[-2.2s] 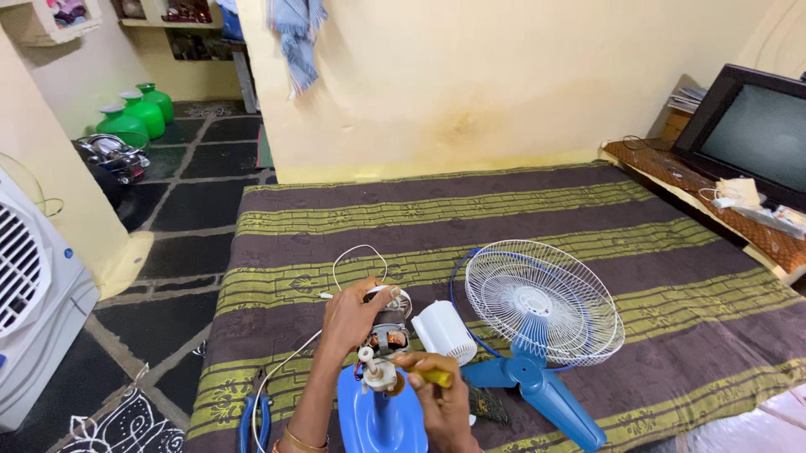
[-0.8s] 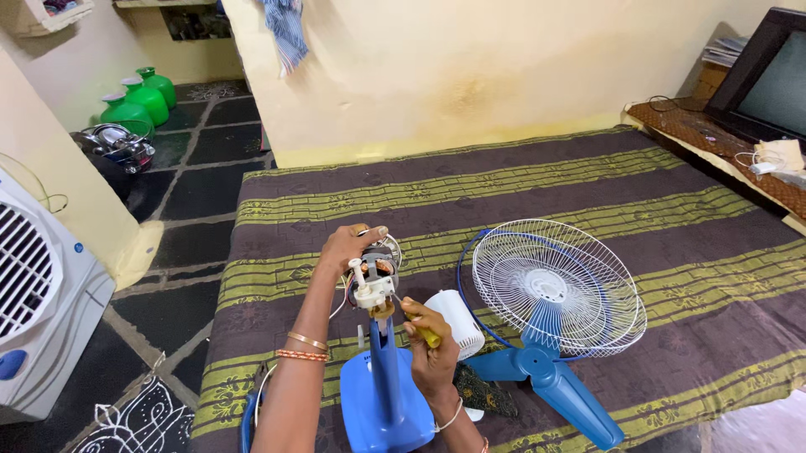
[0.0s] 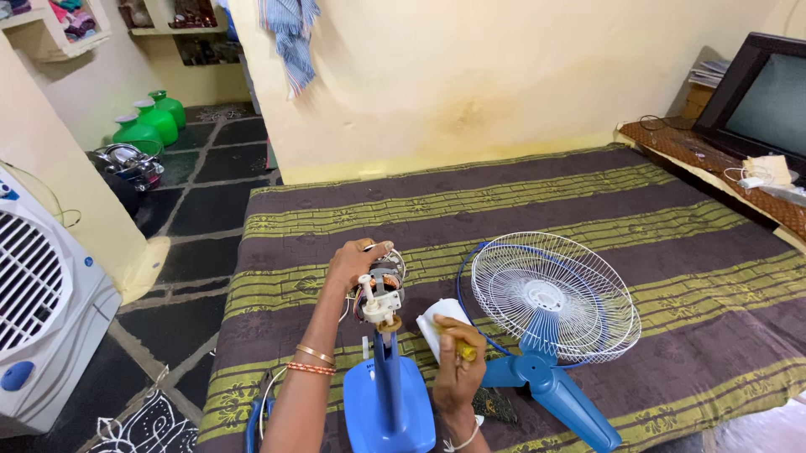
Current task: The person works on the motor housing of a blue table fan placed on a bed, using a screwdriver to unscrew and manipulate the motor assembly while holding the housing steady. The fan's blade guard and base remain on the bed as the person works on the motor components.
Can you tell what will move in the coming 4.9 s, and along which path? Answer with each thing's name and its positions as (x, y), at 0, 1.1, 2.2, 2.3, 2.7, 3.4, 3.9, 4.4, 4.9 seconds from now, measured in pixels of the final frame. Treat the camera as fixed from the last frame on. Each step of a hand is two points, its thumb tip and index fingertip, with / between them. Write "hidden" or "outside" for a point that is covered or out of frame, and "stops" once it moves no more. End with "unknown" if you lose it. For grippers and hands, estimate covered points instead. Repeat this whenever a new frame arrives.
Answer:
blue table fan body with exposed motor: (384, 342) (380, 359) (377, 383) (379, 383) (388, 385) (391, 370) (395, 359) (421, 349) (460, 368)
yellow-handled screwdriver: (458, 344) (405, 345) (414, 386) (417, 387) (430, 370) hidden hidden hidden hidden
left hand: (393, 246)/(371, 244) (392, 257)/(381, 265) (366, 269)/(365, 256) (350, 288)/(345, 266) (371, 379)/(369, 364) (379, 341)/(374, 322) (400, 339)/(389, 285) (419, 313)/(429, 277) (485, 325)/(502, 287)
right hand: (447, 337)/(450, 330) (372, 340)/(399, 323) (387, 383)/(409, 352) (392, 387)/(411, 356) (410, 366)/(420, 344) (427, 319)/(426, 298) (434, 299)/(429, 286) (466, 284)/(456, 277) (525, 317)/(516, 315)

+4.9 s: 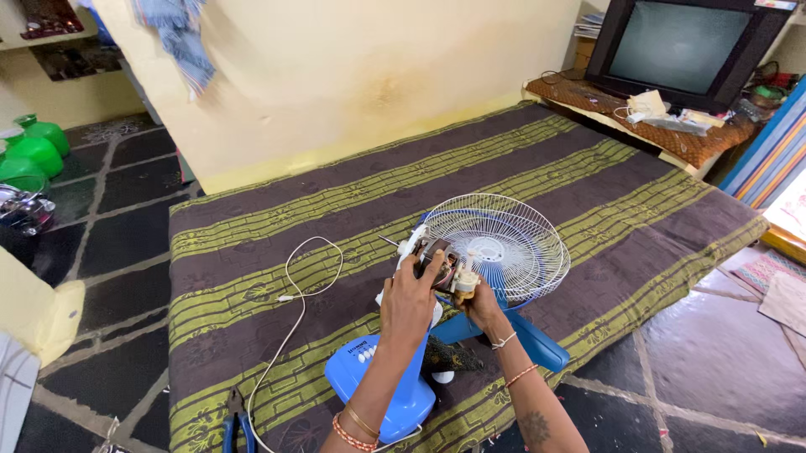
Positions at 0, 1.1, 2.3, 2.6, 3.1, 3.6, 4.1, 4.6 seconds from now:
blue table fan body with exposed motor: (417, 337) (378, 326) (352, 317) (352, 316) (350, 317) (352, 320) (350, 313) (377, 318)
yellow-handled screwdriver: hidden hidden (373, 281) (366, 284) (364, 281) (378, 272) (394, 264) (432, 262)
left hand: (430, 291)/(438, 252) (387, 294)/(365, 250) (331, 279)/(319, 239) (336, 280)/(324, 241) (336, 282)/(324, 242) (339, 283)/(332, 236) (347, 276)/(339, 231) (384, 271)/(386, 229)
right hand: (468, 277)/(459, 277) (396, 254)/(387, 276) (377, 288)/(387, 283) (369, 293)/(376, 288) (363, 287)/(369, 283) (388, 274)/(391, 270) (406, 262)/(411, 259) (448, 258)/(451, 254)

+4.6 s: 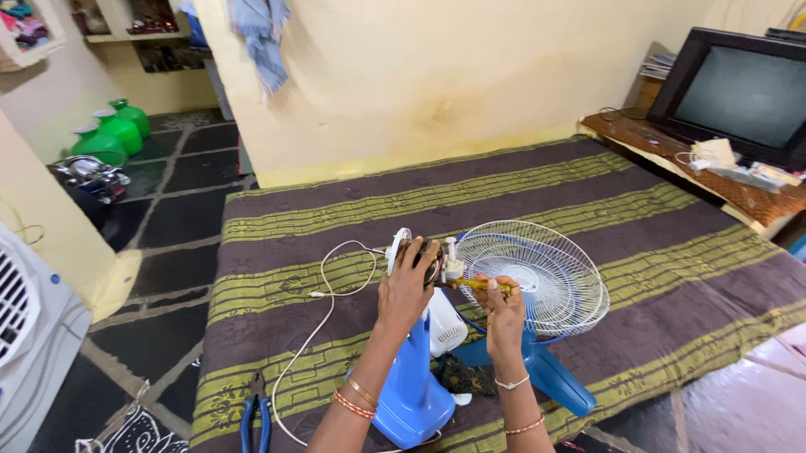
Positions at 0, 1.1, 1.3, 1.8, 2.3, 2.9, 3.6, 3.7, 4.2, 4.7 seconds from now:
blue table fan body with exposed motor: (416, 330) (425, 332) (425, 332) (426, 330) (427, 328) (429, 327) (391, 313) (382, 306) (348, 309) (358, 304)
yellow-handled screwdriver: (476, 283) (481, 290) (483, 285) (481, 282) (477, 285) (479, 283) (409, 251) (397, 242) (372, 241) hidden
left hand: (428, 285)/(436, 244) (436, 284)/(448, 246) (435, 286)/(447, 247) (431, 286)/(444, 246) (433, 286)/(443, 247) (433, 286)/(440, 246) (368, 278)/(358, 236) (359, 268)/(348, 230) (317, 274)/(309, 241) (325, 272)/(311, 242)
right hand: (493, 281)/(497, 278) (494, 296)/(501, 298) (495, 289)/(502, 289) (494, 286)/(501, 288) (496, 285)/(500, 287) (493, 281)/(497, 282) (416, 245)/(417, 239) (403, 233)/(403, 227) (377, 223)/(372, 219) (330, 251)/(346, 240)

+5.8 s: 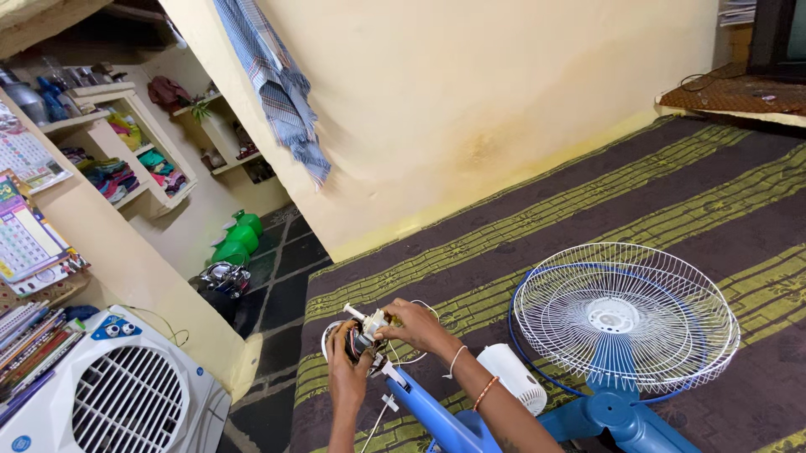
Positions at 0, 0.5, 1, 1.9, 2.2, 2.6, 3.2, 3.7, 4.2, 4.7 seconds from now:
blue table fan body with exposed motor: (401, 384) (406, 383) (411, 383) (414, 391) (417, 392) (417, 393) (415, 395) (415, 393) (418, 395) (421, 399)
yellow-handled screwdriver: (388, 317) (397, 316) (411, 329) (410, 335) (451, 351) (428, 363) (415, 359) (423, 366) (418, 371) (425, 370)
left hand: (369, 353)/(351, 322) (378, 351)/(356, 318) (390, 357)/(364, 325) (390, 360)/(370, 330) (391, 361)/(372, 329) (392, 364)/(374, 332) (397, 366)/(381, 333) (391, 362)/(375, 331) (394, 366)/(377, 332) (400, 372)/(384, 332)
right hand: (376, 338)/(385, 320) (386, 333)/(395, 322) (396, 338)/(395, 323) (420, 361)/(408, 321) (443, 362)/(440, 329) (436, 356)/(438, 350) (426, 361)/(425, 352) (427, 380)/(431, 364) (420, 384)/(420, 366) (423, 374)/(434, 365)

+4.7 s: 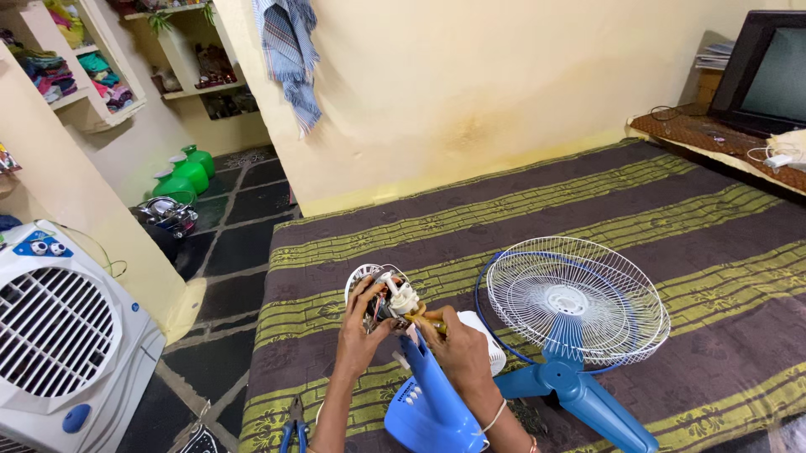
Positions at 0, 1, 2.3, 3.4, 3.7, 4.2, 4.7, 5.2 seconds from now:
blue table fan body with exposed motor: (413, 349) (424, 369) (420, 362) (426, 361) (427, 360) (425, 359) (428, 352) (434, 350)
yellow-handled screwdriver: (423, 322) (444, 369) (443, 366) (442, 351) (446, 352) (439, 358) (424, 370) (454, 368)
left hand: (394, 323)/(384, 283) (417, 358)/(403, 316) (413, 349)/(401, 308) (410, 336)/(407, 309) (410, 336)/(406, 307) (414, 338)/(404, 307) (395, 337)/(393, 308) (398, 319)/(399, 292)
right hand: (421, 325)/(432, 318) (455, 376)/(457, 369) (444, 370)/(441, 357) (445, 362)/(450, 347) (445, 364)/(452, 351) (436, 368)/(442, 354) (418, 382)/(423, 365) (474, 357)/(460, 367)

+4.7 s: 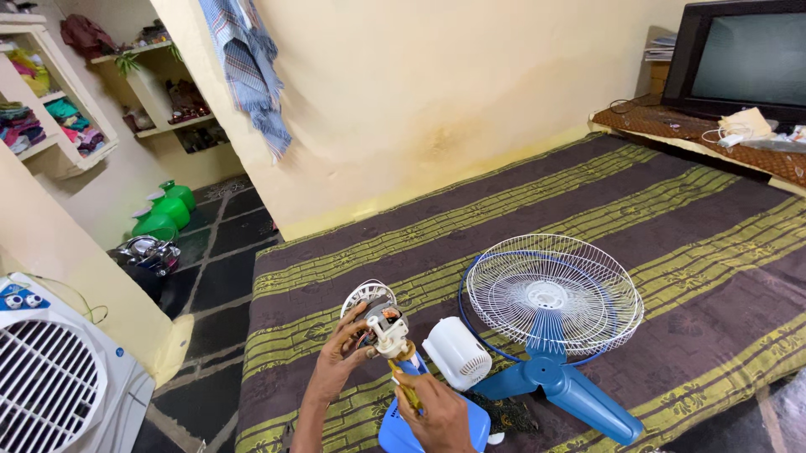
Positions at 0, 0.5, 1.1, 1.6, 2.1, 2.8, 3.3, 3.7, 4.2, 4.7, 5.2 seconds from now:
blue table fan body with exposed motor: (408, 362) (413, 360) (423, 346) (427, 341) (424, 344) stops
yellow-handled screwdriver: (403, 381) (432, 376) (436, 309) (440, 298) stops
left hand: (374, 351)/(370, 323) (376, 333)/(374, 307) (402, 298)/(405, 278) (405, 292)/(408, 273) (409, 291)/(410, 273) (406, 295)/(407, 273) (407, 294)/(407, 274) (406, 294)/(407, 273) (407, 295)/(407, 276) (413, 298)/(406, 276) (417, 305)/(405, 276)
right hand: (398, 394)/(401, 376) (450, 363)/(439, 374) (420, 318)/(439, 297) (427, 310)/(441, 288) (431, 310)/(437, 278) (432, 315)/(436, 278) stops

